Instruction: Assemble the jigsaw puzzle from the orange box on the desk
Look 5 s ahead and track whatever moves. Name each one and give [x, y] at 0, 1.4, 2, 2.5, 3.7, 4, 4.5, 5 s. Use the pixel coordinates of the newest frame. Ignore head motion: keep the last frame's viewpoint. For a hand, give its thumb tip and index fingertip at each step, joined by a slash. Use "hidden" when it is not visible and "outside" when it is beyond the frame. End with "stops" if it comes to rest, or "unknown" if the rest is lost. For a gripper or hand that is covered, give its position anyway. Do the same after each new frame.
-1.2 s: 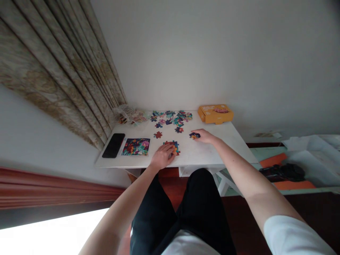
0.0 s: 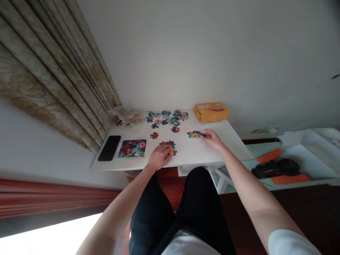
dark blue puzzle piece: [203, 135] [195, 142] [177, 145] hidden [163, 137] stops
left hand: [171, 154]/[173, 149] [159, 143]/[161, 142] [175, 146]/[177, 142] unknown
right hand: [201, 138]/[203, 131] [193, 147]/[192, 141] [178, 145]/[178, 143] [170, 151]/[169, 146] stops

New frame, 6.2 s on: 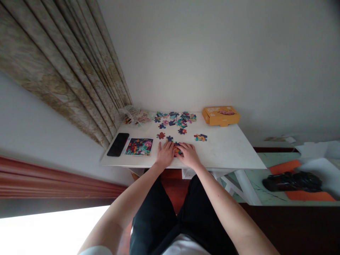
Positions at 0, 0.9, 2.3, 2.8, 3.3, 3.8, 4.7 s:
dark blue puzzle piece: [169, 138] [169, 139] [183, 139] [176, 138] [177, 142] [176, 145] [173, 134]
left hand: [174, 149]/[175, 144] [176, 155]/[178, 151] [176, 154]/[178, 151] [176, 154]/[179, 151] [171, 146]/[172, 140] [174, 145]/[175, 143] [172, 135]/[173, 132]
right hand: [176, 153]/[175, 147] [170, 143]/[167, 135] [181, 138]/[181, 135] [174, 137]/[173, 135] [177, 141]/[178, 139] [188, 144]/[186, 143] [200, 139]/[203, 134]

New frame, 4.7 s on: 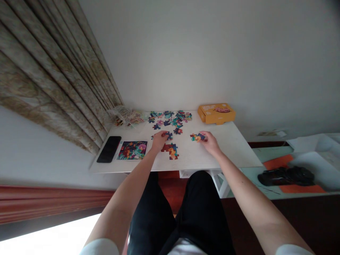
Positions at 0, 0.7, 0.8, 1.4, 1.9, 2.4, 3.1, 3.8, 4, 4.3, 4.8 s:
dark blue puzzle piece: [169, 135] [170, 136] [171, 136] [172, 137] [172, 138] [171, 138] [172, 142] stops
blue and orange puzzle piece: [201, 137] [170, 136] [167, 134] [161, 133] [163, 132] stops
left hand: [167, 136]/[168, 132] [167, 136]/[168, 132] [165, 136]/[166, 133] [159, 133]/[158, 130] [160, 131]/[162, 128] [164, 144]/[168, 142] [173, 156]/[175, 152] [173, 156]/[175, 152] [173, 156]/[175, 153] [162, 140]/[164, 136] [163, 135]/[164, 127]
right hand: [197, 139]/[199, 134] [170, 134]/[169, 133] [170, 133]/[168, 132] [173, 137]/[172, 134] [177, 137]/[172, 134] [173, 139]/[167, 134] [171, 140]/[168, 138] [172, 140]/[170, 139] [177, 142]/[173, 140] [175, 151]/[173, 146] [176, 149]/[175, 147]

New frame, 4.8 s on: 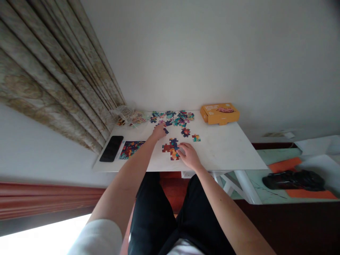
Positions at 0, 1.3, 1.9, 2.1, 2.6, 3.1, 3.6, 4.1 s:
blue and orange puzzle piece: [165, 131] [173, 135] stops
reddish-brown puzzle piece: [156, 137] [156, 137] [156, 137] [156, 137] [156, 137] [156, 137] [157, 135] [165, 150]
left hand: [165, 135]/[166, 127] [178, 155]/[178, 147] [178, 155]/[178, 148] [178, 155]/[178, 148] [177, 155]/[177, 148] [157, 141]/[157, 134] [161, 137]/[160, 133] [163, 152]/[164, 150]
right hand: [177, 150]/[176, 147] [173, 133]/[173, 131] [174, 136]/[172, 134] [174, 137]/[171, 136] [174, 136]/[170, 137] [176, 152]/[174, 146] stops

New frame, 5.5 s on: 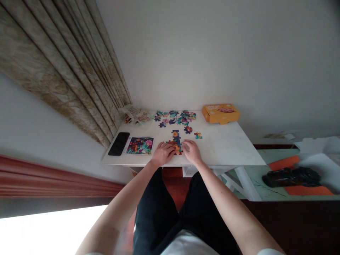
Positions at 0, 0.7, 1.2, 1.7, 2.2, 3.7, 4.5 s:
red and navy puzzle piece: [188, 130] [190, 130] [194, 133] stops
dark teal multicolored puzzle piece: hidden [187, 129] [187, 129] [188, 129] [178, 141] [165, 134] [165, 138]
left hand: [174, 152]/[176, 152] [171, 149]/[173, 147] [171, 149]/[174, 147] [172, 144]/[175, 142] [176, 142]/[178, 139] [164, 130]/[169, 129] [165, 140]/[162, 137]
right hand: [183, 145]/[180, 143] [189, 134]/[191, 126] [191, 134]/[190, 128] [186, 131]/[186, 130] [176, 142]/[176, 141] [176, 145]/[176, 141] [176, 145]/[176, 141]

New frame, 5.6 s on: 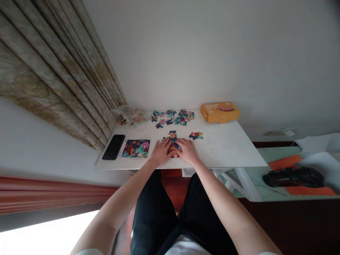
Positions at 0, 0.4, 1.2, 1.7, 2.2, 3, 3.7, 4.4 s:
dark blue puzzle piece: [174, 140] [174, 140] [185, 139] stops
blue and orange puzzle piece: [173, 135] [173, 135] [183, 133] stops
red and navy puzzle piece: [194, 135] [193, 135] [196, 134] [182, 148] [170, 146] stops
dark teal multicolored puzzle piece: [166, 140] [165, 139] [177, 137] stops
assembled jigsaw section: [173, 149] [177, 148] [184, 147] stops
right hand: [174, 148]/[174, 142] [188, 140]/[188, 136] [195, 137]/[195, 132] [182, 150]/[183, 146] [185, 144]/[185, 142] [184, 147]/[183, 143] stops

